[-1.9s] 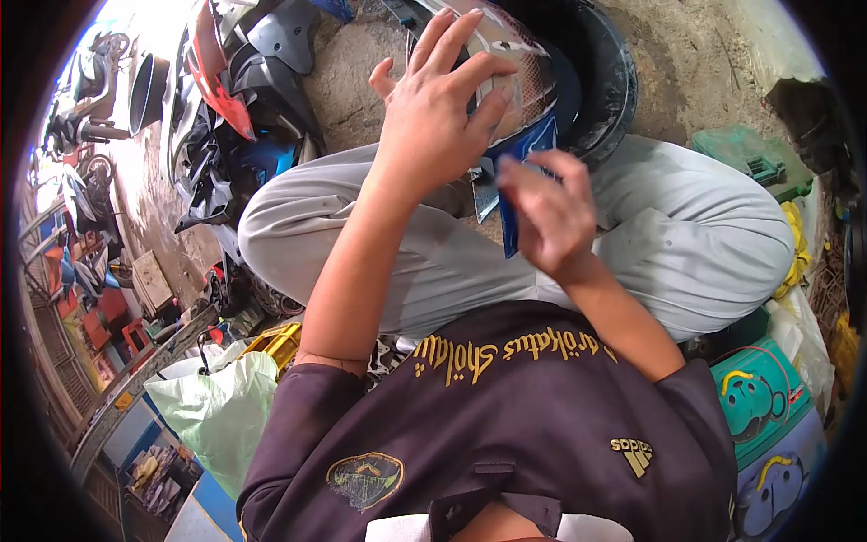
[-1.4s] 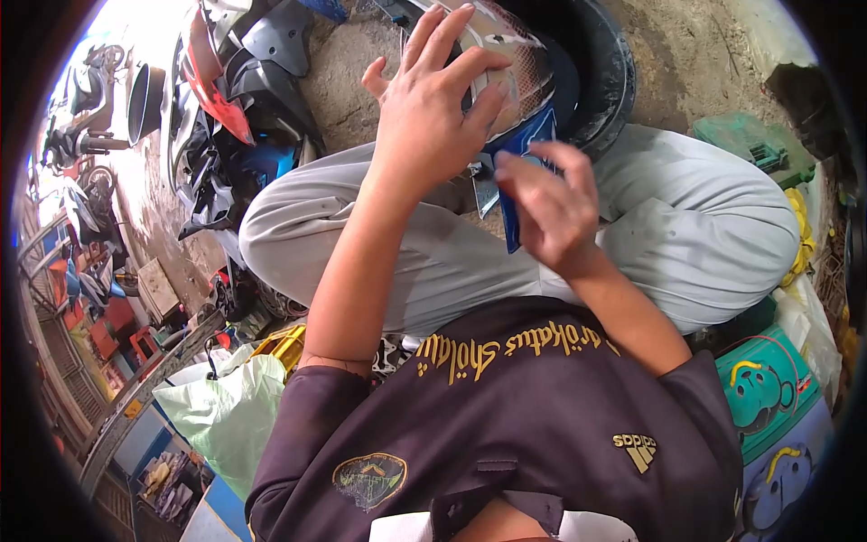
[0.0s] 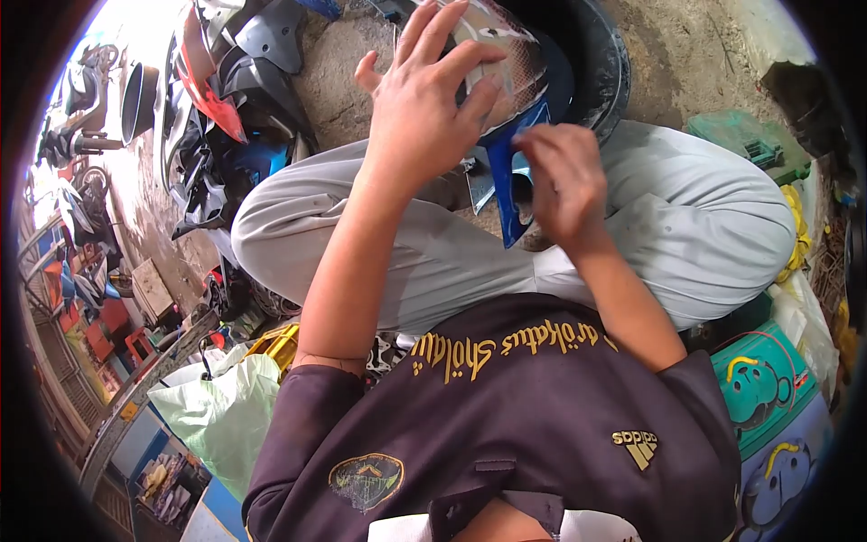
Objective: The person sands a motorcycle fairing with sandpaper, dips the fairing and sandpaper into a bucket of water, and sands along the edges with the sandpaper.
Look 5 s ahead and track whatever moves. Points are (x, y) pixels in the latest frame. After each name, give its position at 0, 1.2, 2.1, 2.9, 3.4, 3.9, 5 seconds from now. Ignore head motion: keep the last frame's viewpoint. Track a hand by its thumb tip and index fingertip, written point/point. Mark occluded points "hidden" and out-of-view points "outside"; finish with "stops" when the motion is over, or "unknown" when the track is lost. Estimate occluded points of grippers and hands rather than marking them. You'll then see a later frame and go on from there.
small piece of sandpaper: (519, 141) (513, 140) (515, 137) (497, 152) stops
right hand: (529, 160)/(520, 145) (529, 152)/(517, 138) (529, 154)/(518, 139) (514, 172)/(501, 158) (511, 173)/(499, 154) (504, 168)/(503, 150) (505, 165)/(504, 145)

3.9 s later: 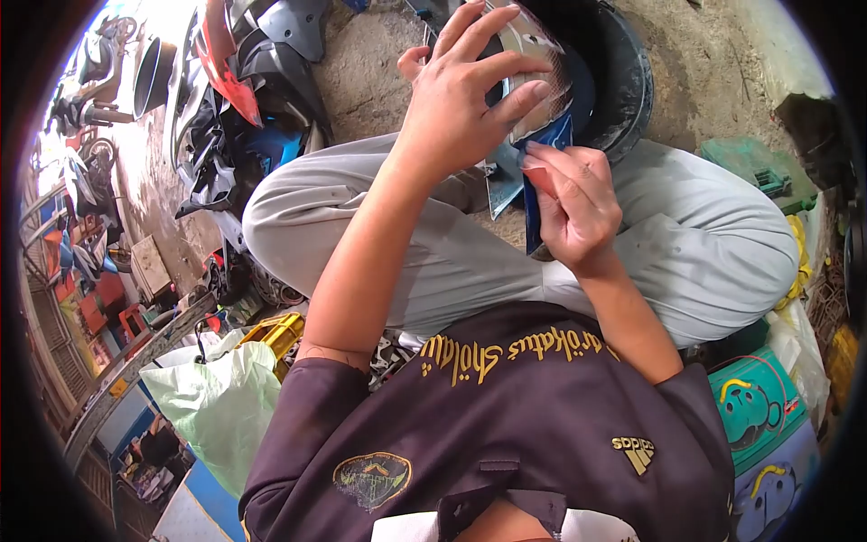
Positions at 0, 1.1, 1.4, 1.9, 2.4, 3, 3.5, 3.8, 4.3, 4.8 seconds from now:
small piece of sandpaper: (526, 154) (525, 156) (522, 158) (522, 157) (522, 157) (520, 152) (522, 147) (538, 147) (548, 131) (525, 148)
right hand: (529, 177)/(532, 160) (531, 174)/(533, 155) (529, 176)/(530, 157) (528, 174)/(533, 157) (534, 174)/(533, 157) (532, 167)/(533, 151) (532, 164)/(531, 147) (541, 159)/(540, 143) (560, 145)/(555, 130) (533, 163)/(536, 147)

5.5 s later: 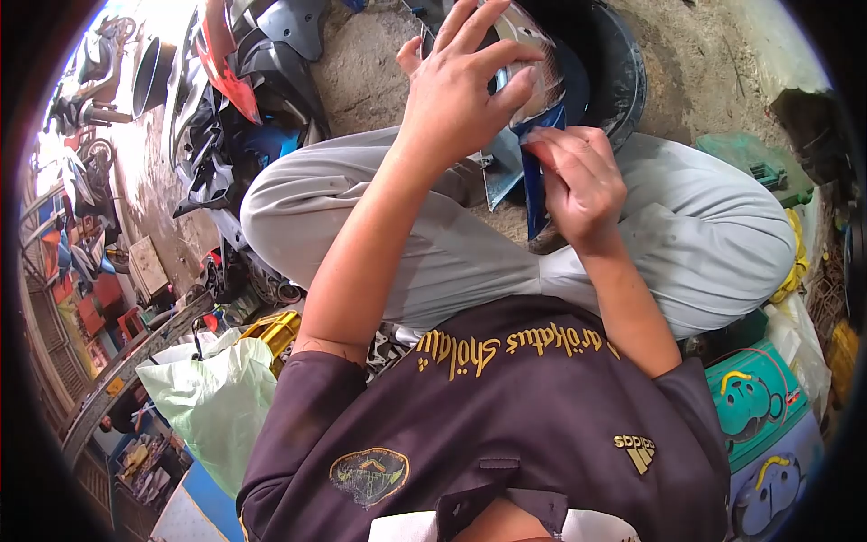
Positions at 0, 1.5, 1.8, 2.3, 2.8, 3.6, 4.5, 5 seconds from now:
small piece of sandpaper: (526, 138) (509, 140) (517, 142) (512, 143) (515, 142) (514, 141) (515, 141) (503, 143)

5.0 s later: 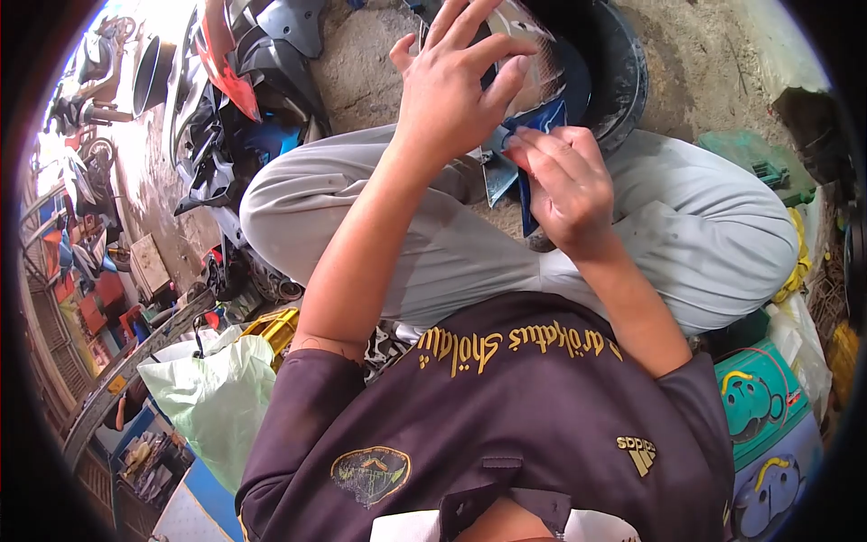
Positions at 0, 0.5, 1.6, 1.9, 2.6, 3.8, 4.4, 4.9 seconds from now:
small piece of sandpaper: (503, 140) (507, 139) (512, 142) (520, 136) (514, 139) (520, 130) (543, 122) (547, 118)
right hand: (521, 158)/(521, 139) (520, 158)/(521, 138) (522, 158)/(525, 142) (528, 152)/(529, 136) (539, 151)/(528, 140) (542, 143)/(524, 134) (562, 138)/(548, 124) (564, 129)/(551, 116)

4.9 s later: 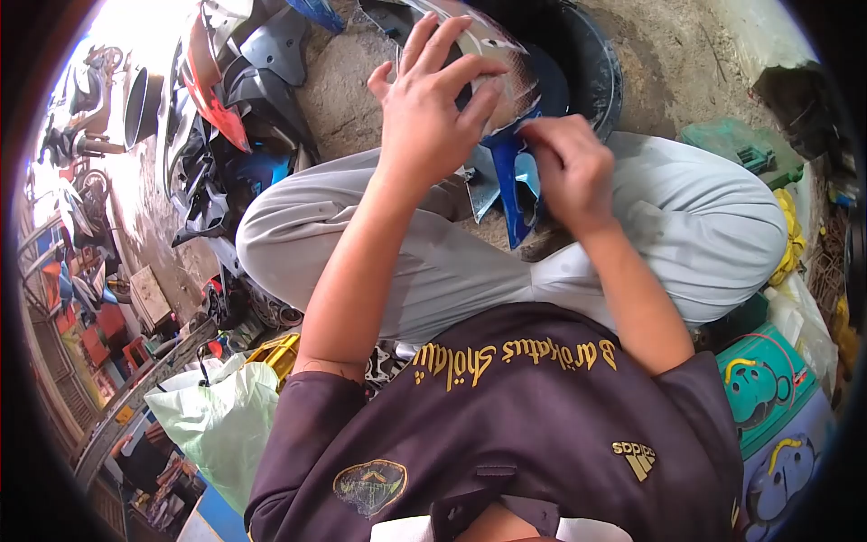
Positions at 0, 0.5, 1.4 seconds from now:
small piece of sandpaper: (523, 131) (510, 139) (543, 116)
right hand: (540, 141)/(527, 129) (531, 143)/(516, 135) (550, 129)/(541, 115)

